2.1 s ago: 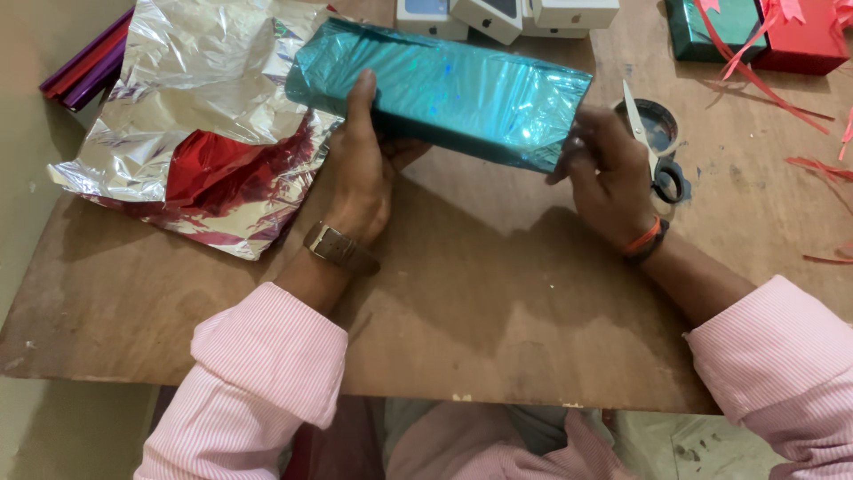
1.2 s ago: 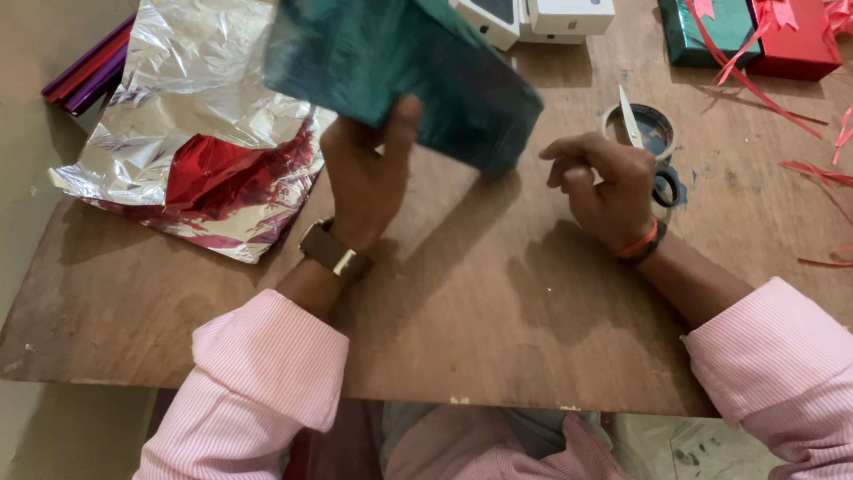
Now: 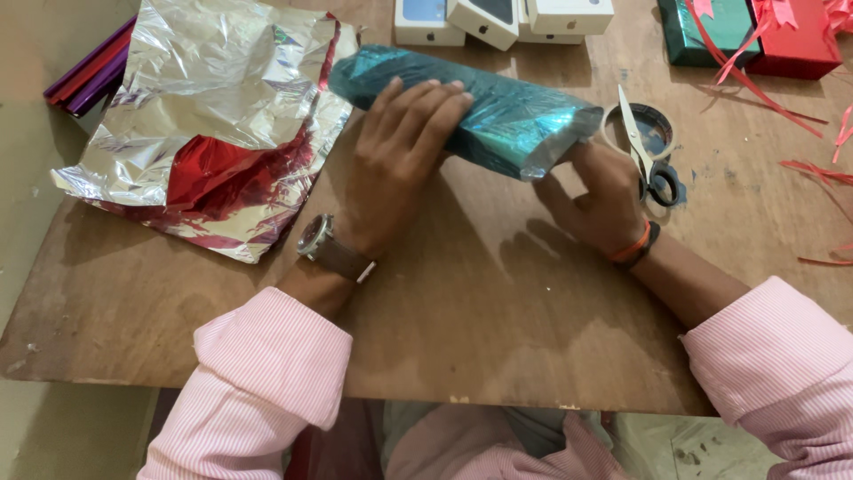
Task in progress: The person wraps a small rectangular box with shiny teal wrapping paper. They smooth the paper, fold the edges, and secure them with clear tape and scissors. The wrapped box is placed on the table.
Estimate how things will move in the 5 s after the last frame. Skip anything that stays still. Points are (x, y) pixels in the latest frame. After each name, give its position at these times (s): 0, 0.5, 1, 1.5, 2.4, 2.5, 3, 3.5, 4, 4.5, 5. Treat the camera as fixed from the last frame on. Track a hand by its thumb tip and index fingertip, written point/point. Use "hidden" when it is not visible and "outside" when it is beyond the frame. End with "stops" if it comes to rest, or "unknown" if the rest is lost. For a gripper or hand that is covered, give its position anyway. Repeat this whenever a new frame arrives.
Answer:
box wrapped in shiny teal paper: (467, 109) (453, 103) (455, 108) (456, 116) (461, 115) (461, 113) (457, 121) (473, 129) (477, 148) stops
left hand: (453, 136)/(464, 92) (438, 129)/(455, 90) (440, 125)/(454, 91) (451, 135)/(468, 108) (428, 130)/(455, 91) (426, 131)/(455, 92) (445, 137)/(470, 110) (466, 149)/(483, 109) (487, 166)/(512, 133) stops
right hand: (538, 171)/(547, 154) (539, 163)/(553, 148) (555, 161)/(555, 156) (554, 153)/(562, 139) (535, 158)/(556, 147) (546, 156)/(569, 142) (560, 150)/(562, 132) (523, 193)/(567, 152) (517, 184)/(539, 155) (529, 170)/(551, 146) (546, 153)/(575, 156)

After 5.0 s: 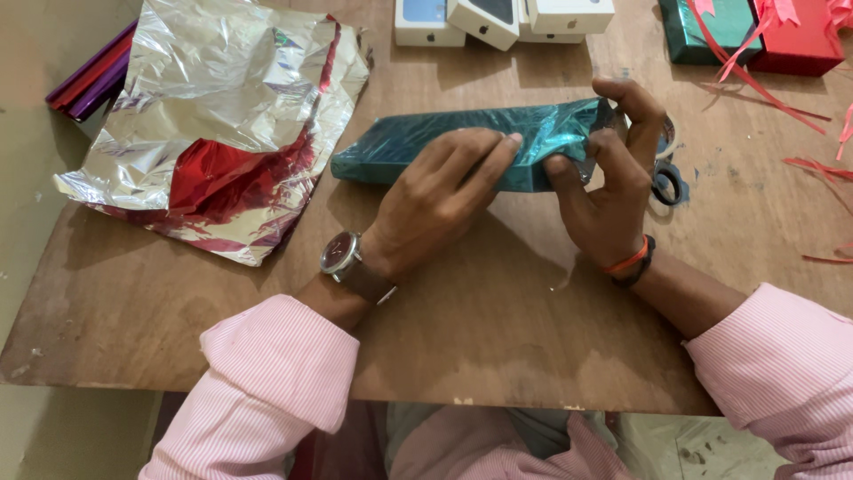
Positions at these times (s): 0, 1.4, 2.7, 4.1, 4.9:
box wrapped in shiny teal paper: (477, 147) (471, 129) (533, 130) (540, 125) (544, 124)
left hand: (491, 172)/(516, 130) (473, 147)/(503, 125) (502, 161)/(508, 130) (521, 132)/(518, 107) (557, 139)/(541, 80)
right hand: (549, 153)/(577, 157) (541, 179)/(561, 148) (575, 163)/(588, 114) (584, 139)/(624, 109) (583, 139)/(630, 106)

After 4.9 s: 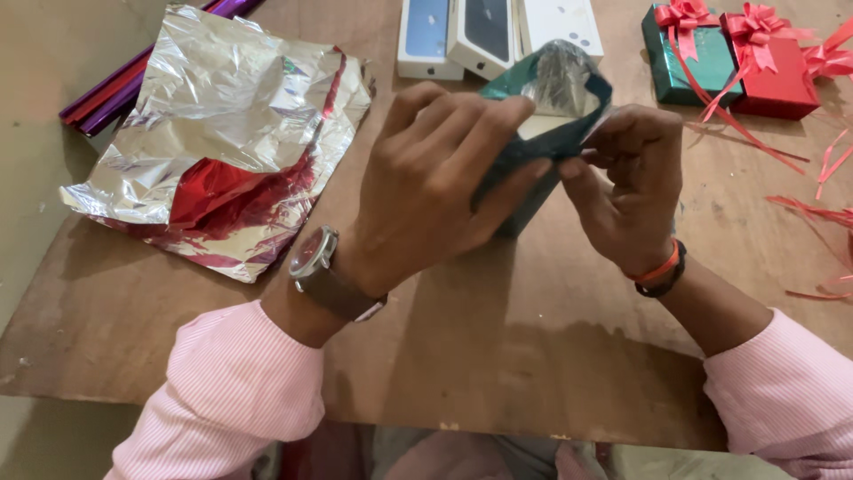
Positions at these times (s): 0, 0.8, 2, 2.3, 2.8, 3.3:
box wrapped in shiny teal paper: (526, 147) (535, 147) (544, 161) (544, 160) (551, 167) (518, 162)
left hand: (536, 161)/(520, 106) (591, 157)/(560, 123) (547, 131)/(542, 126) (557, 147)/(542, 140) (549, 143)/(549, 143) (508, 173)/(483, 88)
right hand: (566, 162)/(609, 133) (564, 165)/(601, 136) (572, 164)/(581, 131) (573, 175)/(582, 132) (581, 165)/(588, 137) (582, 164)/(590, 140)

